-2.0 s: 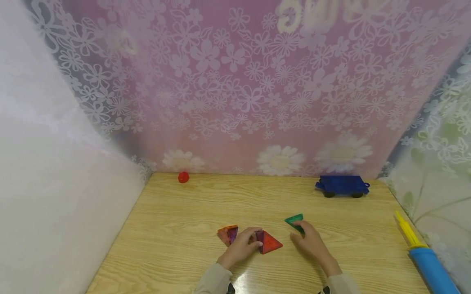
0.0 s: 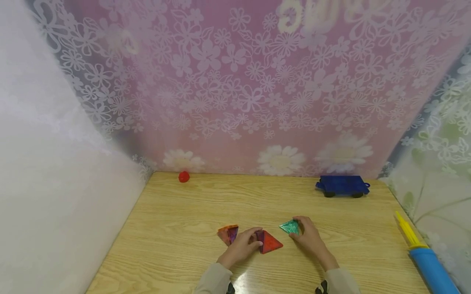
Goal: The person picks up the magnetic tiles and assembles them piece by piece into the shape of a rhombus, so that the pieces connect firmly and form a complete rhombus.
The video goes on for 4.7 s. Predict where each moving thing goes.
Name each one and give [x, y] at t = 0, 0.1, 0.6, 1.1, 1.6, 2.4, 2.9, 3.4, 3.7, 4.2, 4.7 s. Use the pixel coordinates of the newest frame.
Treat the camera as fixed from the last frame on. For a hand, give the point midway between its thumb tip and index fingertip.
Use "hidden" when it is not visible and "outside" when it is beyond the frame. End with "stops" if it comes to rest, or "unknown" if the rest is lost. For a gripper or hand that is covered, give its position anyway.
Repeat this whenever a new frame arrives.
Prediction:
green triangular magnetic tile: [290, 227] [289, 228] [285, 229] [278, 231] [277, 233] [273, 232] [271, 234] [272, 237] [273, 238] [274, 244] [274, 244]
left hand: [267, 234] [267, 234] [267, 234] [267, 233] [268, 232] [272, 233] [273, 233] [274, 234] [274, 234] [271, 233] [263, 225]
right hand: [296, 225] [296, 225] [293, 227] [285, 230] [284, 227] [277, 233] [276, 234] [275, 235] [275, 237] [275, 240] [276, 241]

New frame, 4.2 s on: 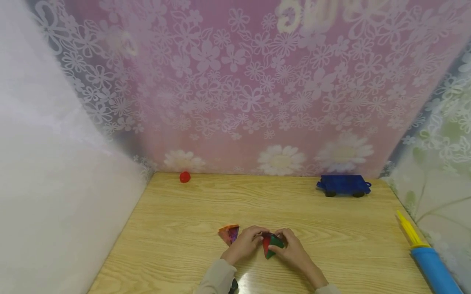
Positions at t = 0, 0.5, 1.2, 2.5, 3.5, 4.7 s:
green triangular magnetic tile: [274, 243] [275, 244] [275, 244] [273, 241] [270, 241] [264, 239]
joined red and purple magnetic tiles: [266, 242] [267, 241] [267, 240] [266, 238] [263, 237] [263, 230]
orange, red and purple magnetic tile pyramid: [230, 234] [230, 234] [229, 234] [245, 238] [253, 239] [252, 238]
left hand: [271, 233] [263, 225] [238, 225] [252, 235] [259, 235] [260, 233]
right hand: [276, 240] [277, 241] [276, 240] [275, 239] [272, 239] [267, 235]

